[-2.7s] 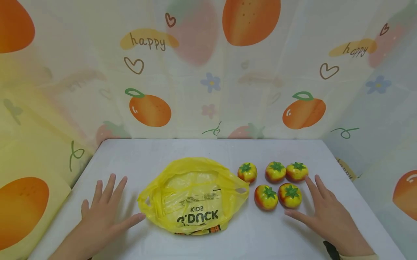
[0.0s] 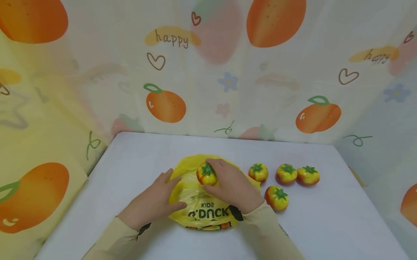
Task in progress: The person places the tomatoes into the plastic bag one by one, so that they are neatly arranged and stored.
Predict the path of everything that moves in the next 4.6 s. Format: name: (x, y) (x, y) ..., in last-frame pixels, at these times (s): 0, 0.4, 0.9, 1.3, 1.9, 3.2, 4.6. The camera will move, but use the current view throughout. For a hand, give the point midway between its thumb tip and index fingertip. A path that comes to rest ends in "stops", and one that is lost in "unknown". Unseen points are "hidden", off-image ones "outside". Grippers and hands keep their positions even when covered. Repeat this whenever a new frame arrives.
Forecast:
yellow-red tomato: (208, 174) (196, 173) (194, 174) (192, 177) stops
yellow-red tomato: (276, 199) (276, 199) (276, 199) (276, 199) (276, 199) (275, 197) (276, 189)
right hand: (201, 173) (190, 172) (188, 173) (186, 175) (186, 178) (265, 193) (266, 188)

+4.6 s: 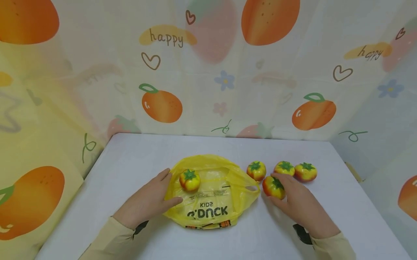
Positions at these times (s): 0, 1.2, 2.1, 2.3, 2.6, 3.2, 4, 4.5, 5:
yellow-red tomato: (274, 187) (210, 170) (209, 174) stops
right hand: (265, 186) (202, 169) (201, 174) (201, 174) (201, 175) (201, 175) (234, 165) (245, 163) (245, 166)

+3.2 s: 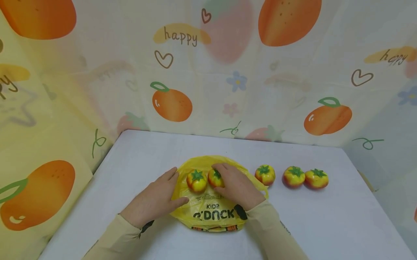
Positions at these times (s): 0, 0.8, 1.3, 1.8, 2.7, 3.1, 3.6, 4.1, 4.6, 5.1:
yellow-red tomato: (265, 175) (265, 175) (265, 175) (265, 174) (264, 174) (264, 172) (268, 167) (248, 173) (217, 192) (197, 204)
right hand: (209, 176) (243, 167) (255, 166) (254, 169) (253, 171) (254, 169) (257, 164) (236, 171) (205, 191) (185, 203)

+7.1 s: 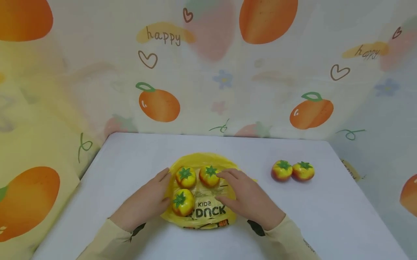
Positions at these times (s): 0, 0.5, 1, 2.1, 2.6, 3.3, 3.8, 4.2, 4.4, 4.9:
yellow-red tomato: (303, 171) (303, 171) (303, 171) (303, 170) (303, 170) (308, 166) (303, 163) (293, 164) (289, 164) (269, 171)
right hand: (212, 186) (275, 164) (291, 164) (292, 167) (292, 167) (297, 162) (291, 160) (282, 161) (278, 162) (259, 168)

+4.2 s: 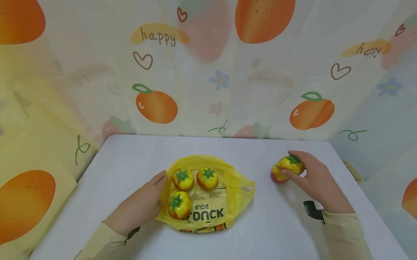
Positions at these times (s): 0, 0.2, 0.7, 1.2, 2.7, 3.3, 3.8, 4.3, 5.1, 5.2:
yellow-red tomato: (291, 166) (287, 167) (266, 173) (241, 181) (201, 210) (200, 212) (201, 211) stops
right hand: (280, 163) (276, 164) (256, 170) (230, 180) (190, 210) (190, 212) (191, 208) (230, 172) (271, 162) (272, 163)

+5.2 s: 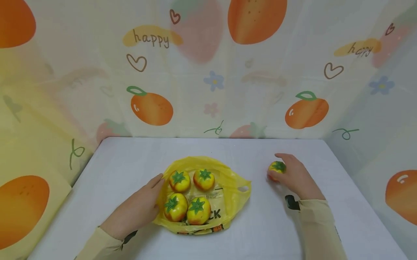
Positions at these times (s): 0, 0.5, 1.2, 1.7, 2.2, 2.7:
yellow-red tomato: (278, 170) (276, 170) (275, 170) (275, 169) (267, 164) (246, 170)
right hand: (268, 163) (266, 166) (264, 167) (263, 166) (255, 161) (235, 167)

